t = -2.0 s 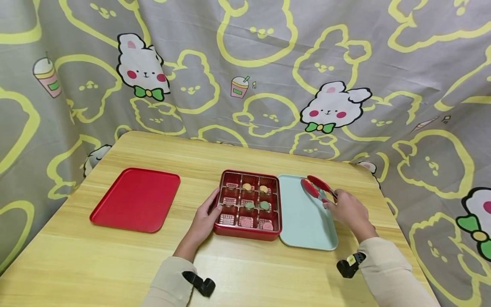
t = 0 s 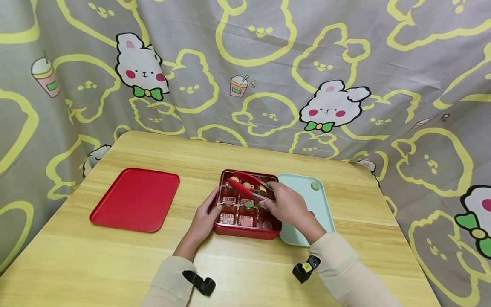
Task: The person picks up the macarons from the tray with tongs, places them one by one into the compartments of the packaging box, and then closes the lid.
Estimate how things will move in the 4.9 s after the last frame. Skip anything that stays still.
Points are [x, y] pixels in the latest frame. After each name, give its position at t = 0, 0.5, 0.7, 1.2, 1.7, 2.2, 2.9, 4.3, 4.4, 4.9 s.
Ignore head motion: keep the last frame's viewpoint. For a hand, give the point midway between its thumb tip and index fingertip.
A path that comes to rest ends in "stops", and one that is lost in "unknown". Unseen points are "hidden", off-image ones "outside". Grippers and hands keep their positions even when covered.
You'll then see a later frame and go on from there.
red-tipped metal tongs: [261, 193] [268, 192] [278, 191] [304, 191] [322, 193] [337, 198] [338, 201] [295, 199] [289, 200] [269, 206]
green macaron: [316, 185] [316, 185] [316, 185] hidden hidden hidden hidden [266, 180] [261, 182] [239, 189]
right hand: [265, 194] [272, 194] [280, 194] [305, 196] [324, 197] [336, 203] [340, 206] [298, 203] [293, 204] [272, 208]

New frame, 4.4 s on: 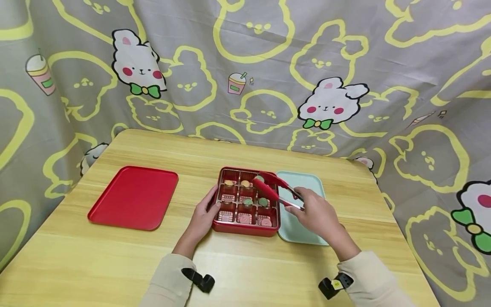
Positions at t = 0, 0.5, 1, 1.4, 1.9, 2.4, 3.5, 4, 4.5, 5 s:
red-tipped metal tongs: [288, 197] [268, 203] [263, 205] [266, 206] [293, 199] [323, 200] [355, 213] stops
green macaron: [259, 179] [237, 187] [232, 192] [230, 197] stops
right hand: [291, 201] [270, 205] [267, 207] [270, 207] [295, 203] [326, 204] [359, 216] [360, 216] [362, 216] [356, 210]

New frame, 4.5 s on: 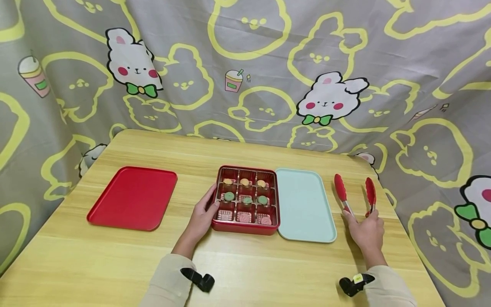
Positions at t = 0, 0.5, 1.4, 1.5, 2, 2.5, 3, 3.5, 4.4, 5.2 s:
red square box lid: [134, 198] [134, 198] [134, 198] [134, 198] [134, 198] [137, 198] [141, 196] [147, 187] [199, 163] [245, 176]
left hand: [216, 193] [216, 193] [144, 182] [132, 179] [103, 184] [99, 190] [105, 189] [110, 183] [169, 167] [216, 184]
right hand: [363, 213] [357, 207] [232, 187] [218, 189] [173, 203] [158, 214] [157, 215] [166, 199] [223, 168] [270, 183]

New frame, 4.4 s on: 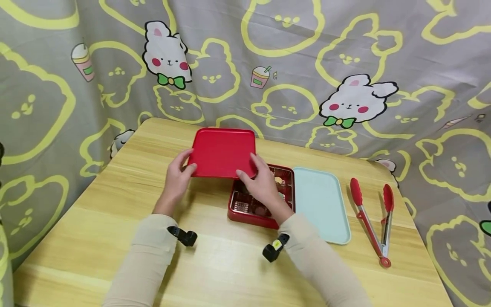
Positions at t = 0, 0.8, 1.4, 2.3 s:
red square box lid: [223, 153] [266, 170] [270, 172] [273, 164]
left hand: [193, 156] [237, 176] [243, 175] [234, 157]
right hand: [244, 161] [289, 180] [297, 179] [301, 183]

